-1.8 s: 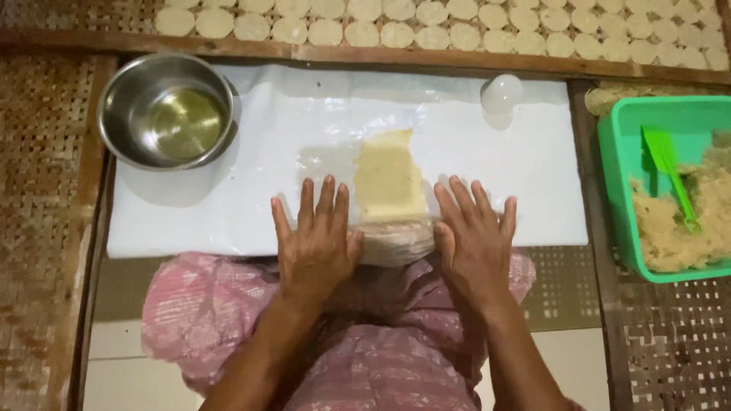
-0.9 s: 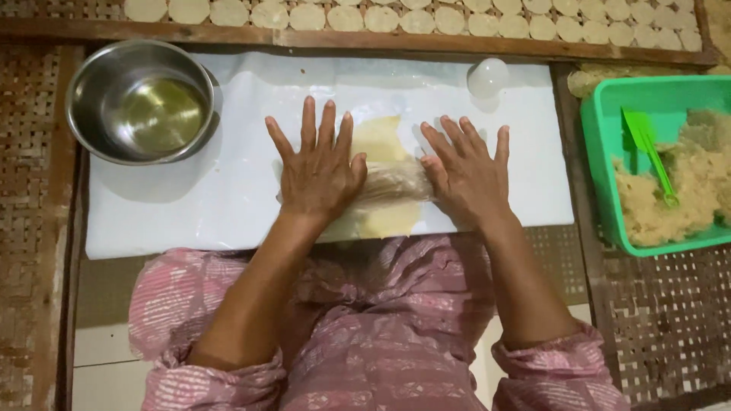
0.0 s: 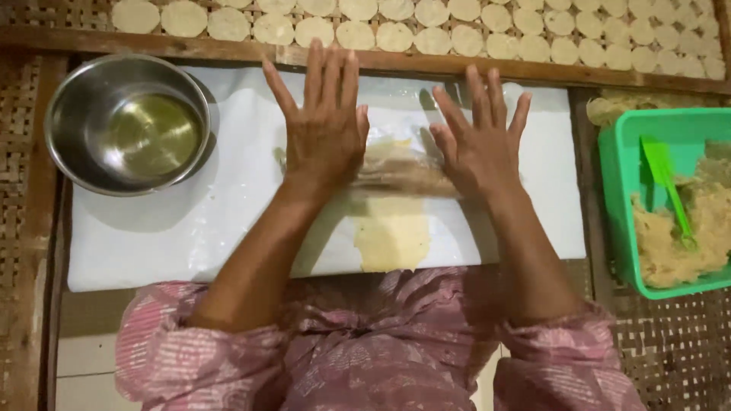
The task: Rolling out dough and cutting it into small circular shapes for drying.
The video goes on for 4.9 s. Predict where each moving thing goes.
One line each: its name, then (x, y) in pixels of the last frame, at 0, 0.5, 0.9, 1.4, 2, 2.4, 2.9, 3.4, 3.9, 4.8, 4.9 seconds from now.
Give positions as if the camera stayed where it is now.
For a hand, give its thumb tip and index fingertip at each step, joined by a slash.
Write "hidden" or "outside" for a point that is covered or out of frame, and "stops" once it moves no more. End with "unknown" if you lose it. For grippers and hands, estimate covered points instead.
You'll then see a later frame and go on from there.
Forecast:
plastic-wrapped rolling pin: (400, 177) (396, 236) (415, 264) (564, 233) (556, 196) stops
small translucent plastic cup: (508, 98) (508, 98) (508, 98) (508, 98) (508, 98) (490, 111) (467, 130) (362, 165) stops
left hand: (365, 107)/(346, 54) (366, 216)/(357, 169) (278, 195)/(272, 135) (282, 165)/(278, 106) (266, 147)/(281, 112) (290, 150)/(301, 116) (299, 155)/(306, 120) (305, 161)/(308, 126) (309, 165)/(310, 129) (311, 170)/(314, 134) (312, 170)/(314, 135)
right hand: (437, 126)/(437, 89) (423, 240)/(428, 189) (442, 276)/(450, 236) (545, 263)/(594, 237) (533, 165)/(566, 114) (488, 126)/(491, 84) (459, 143)/(454, 107) (373, 185)/(348, 153) (372, 185)/(345, 153) (378, 181)/(348, 153) (377, 182)/(348, 153)

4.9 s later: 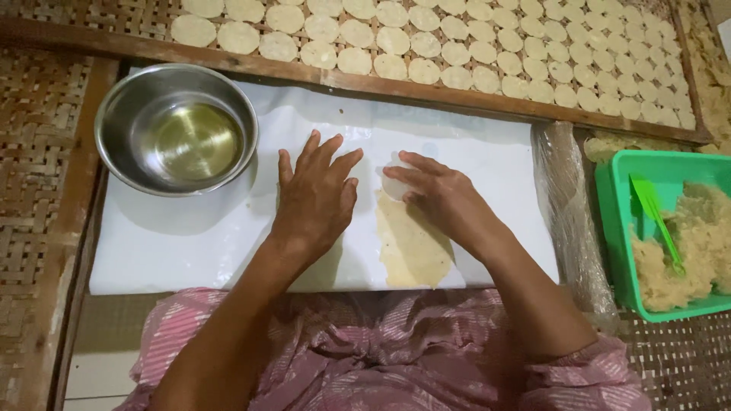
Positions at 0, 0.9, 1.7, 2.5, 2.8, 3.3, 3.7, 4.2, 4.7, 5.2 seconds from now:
small translucent plastic cup: (397, 180) (469, 175) (430, 203) (431, 205) (431, 206) (431, 204) (456, 178) (447, 196) (428, 205) (432, 206)
right hand: (410, 200)/(387, 171) (477, 193)/(476, 149) (436, 224)/(423, 181) (436, 223)/(423, 186) (437, 224)/(422, 184) (438, 226)/(422, 185) (467, 202)/(459, 163) (455, 215)/(444, 174) (435, 227)/(416, 187) (437, 225)/(422, 186)

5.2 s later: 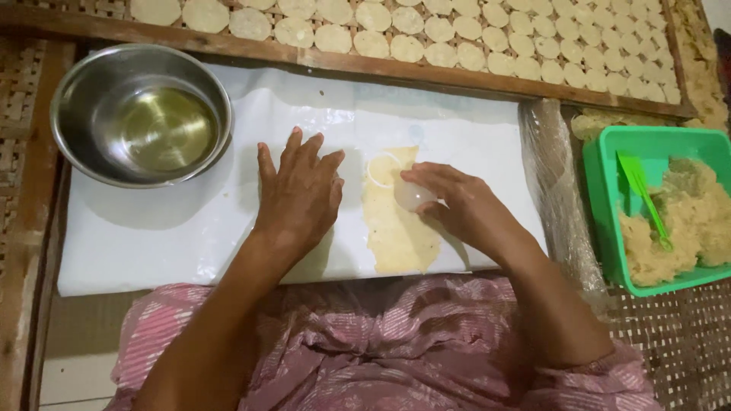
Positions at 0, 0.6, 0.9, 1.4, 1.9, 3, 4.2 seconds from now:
small translucent plastic cup: (413, 192) (414, 194) (431, 174) (447, 167) (394, 204) (381, 194) (376, 188)
left hand: (336, 187)/(338, 157) (337, 188)/(338, 157) (337, 187)/(338, 158) (336, 186)/(335, 157) (332, 183)/(332, 154) (368, 200)/(377, 154) (380, 208)/(383, 166)
right hand: (420, 211)/(402, 172) (420, 212)/(404, 173) (440, 192)/(429, 154) (461, 189)/(458, 143) (398, 227)/(381, 181) (465, 157)/(473, 107) (472, 152)/(476, 116)

